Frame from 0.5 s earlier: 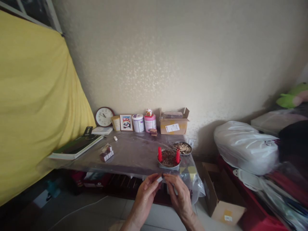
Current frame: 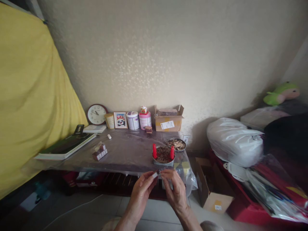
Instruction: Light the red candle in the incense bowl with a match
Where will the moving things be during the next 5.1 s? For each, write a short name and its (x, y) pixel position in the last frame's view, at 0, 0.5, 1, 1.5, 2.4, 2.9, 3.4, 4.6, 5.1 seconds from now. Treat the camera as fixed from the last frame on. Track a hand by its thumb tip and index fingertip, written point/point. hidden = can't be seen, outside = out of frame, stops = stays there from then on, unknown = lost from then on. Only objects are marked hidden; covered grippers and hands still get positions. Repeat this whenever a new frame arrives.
small matchbox: (154, 175) (156, 174) (143, 177) (139, 180) (137, 181) stops
wooden matchstick: (159, 174) (163, 170) (175, 163) (177, 161) (177, 143) (176, 145) stops
left hand: (153, 176)/(154, 172) (153, 174)/(156, 171) (141, 177)/(142, 174) (134, 180)/(136, 176) (133, 181)/(136, 178) stops
right hand: (165, 178)/(161, 176) (169, 174)/(164, 174) (180, 166)/(178, 168) (182, 163)/(181, 166) (181, 143)/(181, 145) (180, 145)/(180, 147) (179, 146)/(179, 148) stops

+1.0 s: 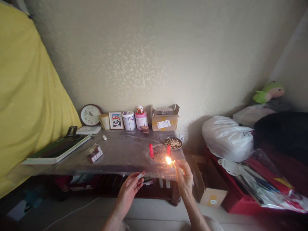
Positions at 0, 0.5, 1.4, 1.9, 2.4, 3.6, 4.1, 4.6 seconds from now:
small matchbox: (141, 176) (136, 180) (134, 181) stops
wooden matchstick: (172, 161) (174, 160) (173, 142) (173, 144) (171, 145) (171, 145) (172, 145) (192, 142)
left hand: (138, 177)/(139, 174) (131, 180)/(133, 176) (130, 181)/(133, 178) (129, 182)/(133, 179) stops
right hand: (176, 164)/(175, 166) (179, 161)/(177, 164) (177, 141)/(177, 143) (176, 143)/(176, 146) (175, 145)/(175, 146) (175, 145)/(174, 148) (176, 145)/(176, 148) (193, 143)/(192, 145)

